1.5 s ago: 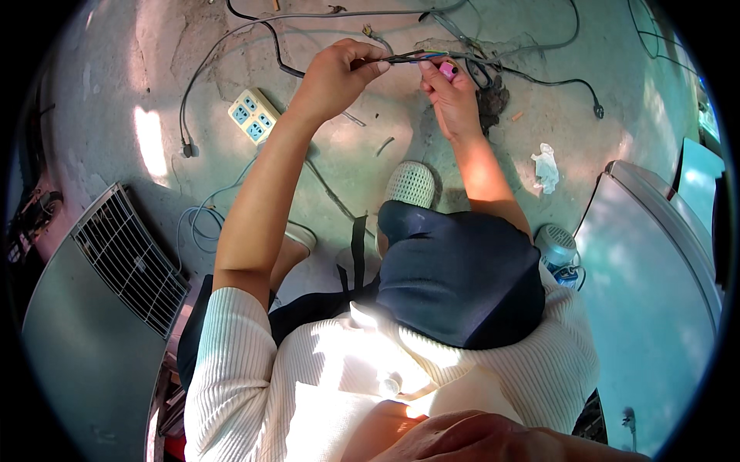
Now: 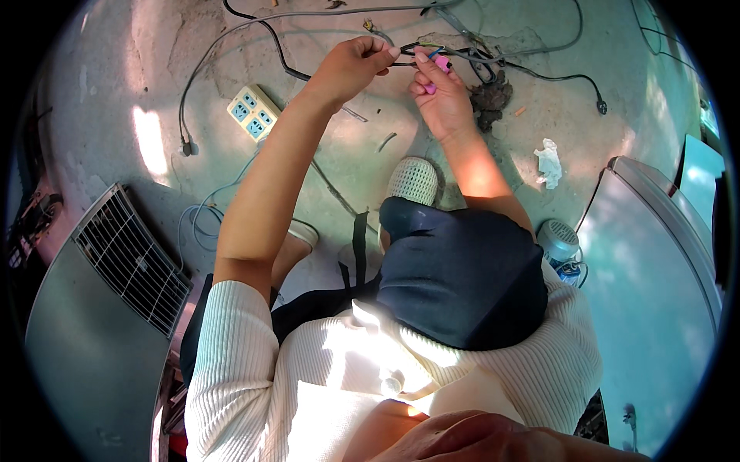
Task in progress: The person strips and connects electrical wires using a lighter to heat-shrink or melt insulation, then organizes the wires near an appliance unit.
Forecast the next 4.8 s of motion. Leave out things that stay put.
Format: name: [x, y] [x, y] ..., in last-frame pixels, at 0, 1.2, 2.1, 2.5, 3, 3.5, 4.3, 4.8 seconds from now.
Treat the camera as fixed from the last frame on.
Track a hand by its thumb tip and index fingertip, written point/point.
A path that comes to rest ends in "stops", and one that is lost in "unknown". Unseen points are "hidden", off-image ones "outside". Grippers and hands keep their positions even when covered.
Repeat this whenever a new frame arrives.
pink lighter: [439, 69] [438, 69] [437, 60] [434, 57] [416, 61] [411, 61] [413, 63] [407, 61]
spliced black and grey electrical cable: [408, 53] [404, 53] [406, 53] [407, 41] [408, 29] stops
left hand: [394, 48]/[391, 56] [386, 62]/[388, 55] [384, 73]/[397, 53] [381, 58]/[393, 38] [385, 47]/[397, 24] [387, 48]/[381, 24] [383, 42]/[375, 35] [382, 43]/[372, 37]
right hand: [421, 59]/[419, 51] [414, 62]/[413, 54] [417, 58]/[413, 37] [419, 57]/[410, 49] [423, 47]/[409, 71] [421, 43]/[402, 68] [420, 49]/[403, 70] [416, 49]/[399, 67]

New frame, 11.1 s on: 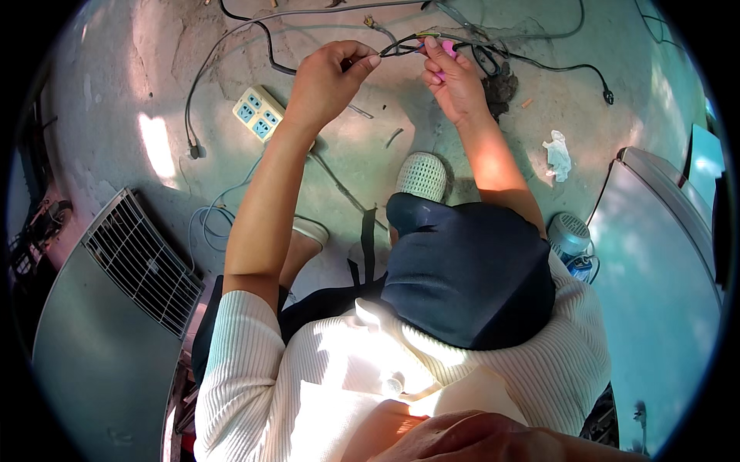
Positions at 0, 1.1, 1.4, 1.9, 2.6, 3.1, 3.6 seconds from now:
pink lighter: [446, 53] [432, 71] [423, 78] [406, 80] [423, 71] [436, 72] [428, 76]
right hand: [431, 40]/[427, 43] [400, 62]/[405, 56] [393, 71]/[401, 53] [394, 70]/[398, 59] [393, 65]/[403, 54] [410, 64]/[415, 52] [409, 67]/[410, 57]

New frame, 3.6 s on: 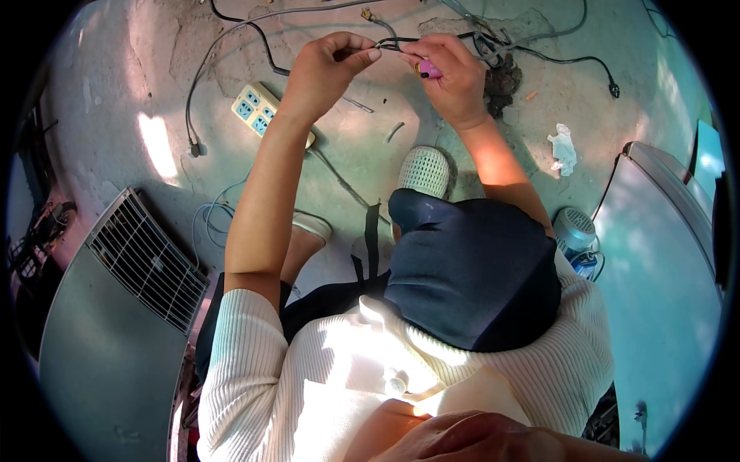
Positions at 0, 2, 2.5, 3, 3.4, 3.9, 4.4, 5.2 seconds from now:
pink lighter: [428, 69] [439, 53] [442, 55] [443, 55] [441, 50] [429, 66] [399, 59] [395, 56]
spliced black and grey electrical cable: [392, 44] [396, 65] [396, 70] [395, 71] [396, 67] [395, 42] [392, 37] [393, 35]
right hand: [409, 60]/[408, 50] [408, 54]/[409, 48] [414, 65]/[412, 58] [411, 61]/[411, 57] [410, 56]/[411, 53] [430, 64]/[418, 58] [399, 38]/[391, 62] [394, 40]/[390, 63]

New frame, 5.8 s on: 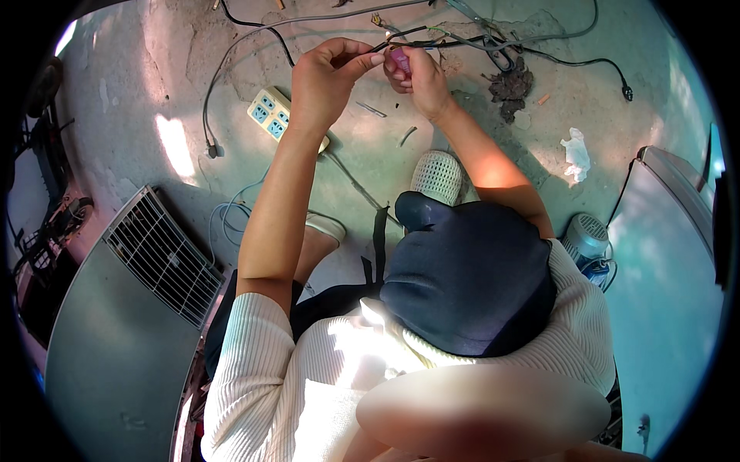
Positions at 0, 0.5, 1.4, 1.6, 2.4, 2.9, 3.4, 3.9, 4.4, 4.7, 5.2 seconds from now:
pink lighter: [399, 59] [399, 59] [404, 58] [405, 58] [413, 57] [417, 55] [416, 55] [415, 55] [405, 58] [404, 58] [389, 62]
right hand: [403, 48]/[394, 68] [404, 48]/[394, 69] [407, 47]/[393, 63] [409, 45]/[392, 62] [417, 43]/[399, 57] [422, 40]/[402, 53] [423, 39]/[404, 53] [420, 40]/[402, 53] [413, 40]/[393, 57] [409, 42]/[390, 55] [394, 47]/[377, 63]

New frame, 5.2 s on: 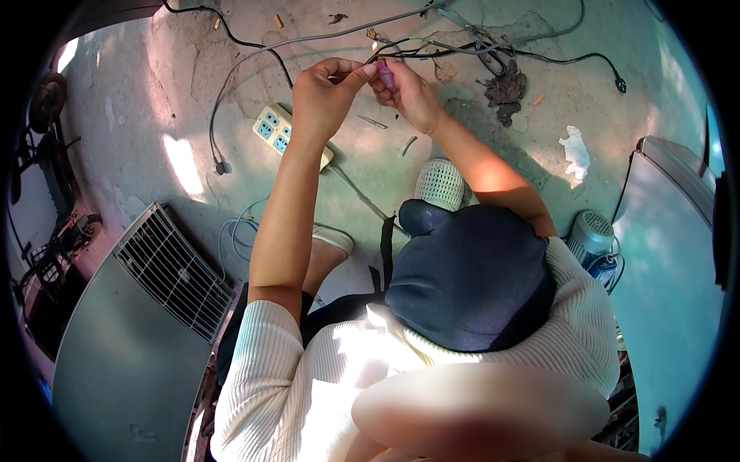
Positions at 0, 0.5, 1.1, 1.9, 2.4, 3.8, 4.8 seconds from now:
pink lighter: [385, 75] [407, 67] [410, 79] [392, 82] [392, 84] [428, 118] [428, 118]
spliced black and grey electrical cable: [390, 50] [390, 50] [387, 49] [386, 50] [386, 50] [382, 47] [397, 74]
left hand: [372, 69]/[362, 71] [370, 69]/[359, 73] [368, 67]/[356, 71] [367, 70]/[354, 70] [366, 70]/[354, 70] [354, 64]/[349, 63] [353, 82]/[353, 83]
right hand: [389, 60]/[374, 76] [415, 51]/[396, 64] [418, 65]/[398, 78] [402, 65]/[381, 83] [402, 65]/[382, 83] [436, 71]/[451, 39] [444, 73]/[443, 53]

